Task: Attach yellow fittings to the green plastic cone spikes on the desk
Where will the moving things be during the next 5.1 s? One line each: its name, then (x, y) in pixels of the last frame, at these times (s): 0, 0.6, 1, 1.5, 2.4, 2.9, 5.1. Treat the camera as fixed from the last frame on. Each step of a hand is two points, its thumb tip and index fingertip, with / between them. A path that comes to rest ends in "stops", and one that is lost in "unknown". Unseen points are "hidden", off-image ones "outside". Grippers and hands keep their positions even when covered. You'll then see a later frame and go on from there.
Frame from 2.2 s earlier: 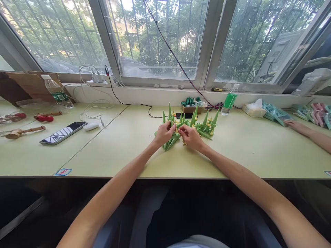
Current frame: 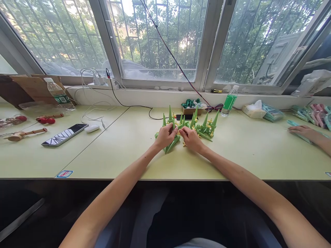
green plastic cone spike: (174, 128) (175, 129) (181, 127) (181, 125) (180, 125) (181, 125) (182, 128)
left hand: (178, 128)/(175, 133) (182, 132)/(178, 132) (177, 127)/(176, 127) (182, 133)/(180, 136) (179, 133)/(179, 133) (179, 133)/(181, 129) (180, 135)/(180, 138)
right hand: (179, 130)/(181, 136) (181, 130)/(181, 134) (184, 126)/(184, 126) (183, 128)/(183, 130) (180, 132)/(180, 134) (182, 134)/(181, 135) (187, 186)/(181, 182)

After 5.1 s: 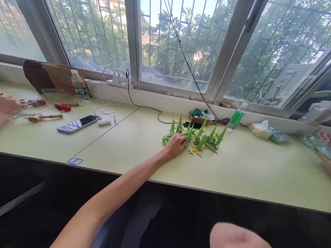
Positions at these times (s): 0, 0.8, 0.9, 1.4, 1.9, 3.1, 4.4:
left hand: (185, 141)/(185, 144) (188, 149)/(186, 145) (187, 149)/(186, 145) (187, 142)/(185, 141) (187, 136)/(186, 135) (188, 136)/(184, 139) (189, 138)/(184, 142)
right hand: (193, 191)/(187, 187) (193, 142)/(191, 142) (194, 143)/(191, 141) (192, 147)/(187, 146) (188, 151)/(186, 149) (188, 140)/(188, 138) (188, 143)/(187, 139)

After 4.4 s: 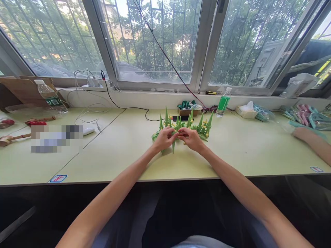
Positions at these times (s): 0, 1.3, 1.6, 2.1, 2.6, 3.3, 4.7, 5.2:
right hand: (178, 137)/(177, 134) (176, 134)/(178, 134) (177, 134)/(179, 138) (177, 133)/(181, 140) (176, 135)/(176, 134) (177, 132)/(180, 141) (177, 130)/(181, 140) (178, 131)/(183, 140)

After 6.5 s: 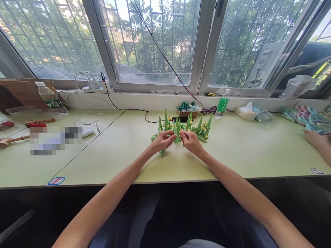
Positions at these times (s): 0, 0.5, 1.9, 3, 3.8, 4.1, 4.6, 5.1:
left hand: (178, 136)/(173, 140) (178, 140)/(178, 141) (180, 139)/(177, 144) (179, 139)/(175, 141) (175, 132)/(175, 137) (170, 132)/(172, 132) (168, 134)/(171, 131) (168, 135)/(171, 135)
right hand: (180, 131)/(184, 140) (179, 133)/(185, 141) (174, 140)/(182, 144) (182, 133)/(185, 140) (188, 139)/(186, 139) (187, 139)/(186, 140) (187, 129)/(193, 138) (186, 131)/(195, 138)

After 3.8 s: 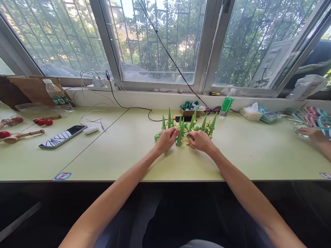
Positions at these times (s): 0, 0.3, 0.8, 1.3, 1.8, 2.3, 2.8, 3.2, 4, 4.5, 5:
small yellow fitting: hidden hidden hidden hidden hidden hidden (194, 125) (196, 123) (183, 133) (187, 128) (186, 128)
left hand: (179, 131)/(178, 136) (173, 131)/(176, 131) (171, 133)/(175, 130) (171, 134)/(175, 134) (169, 136)/(174, 135) (170, 137)/(174, 137) (170, 136)/(173, 137) (173, 127)/(174, 128) (182, 137)/(182, 132) (182, 138)/(180, 137) (182, 139)/(179, 140)
right hand: (191, 138)/(189, 138) (190, 138)/(189, 139) (191, 128)/(196, 137) (190, 130)/(198, 137) (187, 133)/(195, 139) (188, 131)/(195, 138) (193, 125)/(195, 133) (197, 122)/(196, 130) (183, 134)/(184, 137) (187, 129)/(189, 130) (186, 130)/(187, 130)

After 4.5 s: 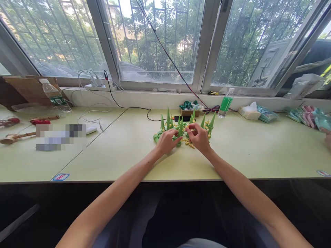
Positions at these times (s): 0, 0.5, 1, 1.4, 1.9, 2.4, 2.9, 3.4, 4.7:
small yellow fitting: (186, 128) (185, 128) (183, 130) (183, 131) (180, 132) stops
left hand: (181, 138)/(178, 136) (181, 139)/(178, 140) (175, 129)/(173, 131) (175, 129)/(173, 131) (175, 129)/(173, 131) (177, 131)/(174, 132) stops
right hand: (186, 128)/(188, 129) (185, 129)/(186, 129) (184, 132)/(184, 132) (183, 132)/(184, 133) (181, 133)/(182, 133) (180, 134)/(181, 134) (181, 132)/(184, 139) (180, 135)/(181, 136) (180, 136)/(183, 141)

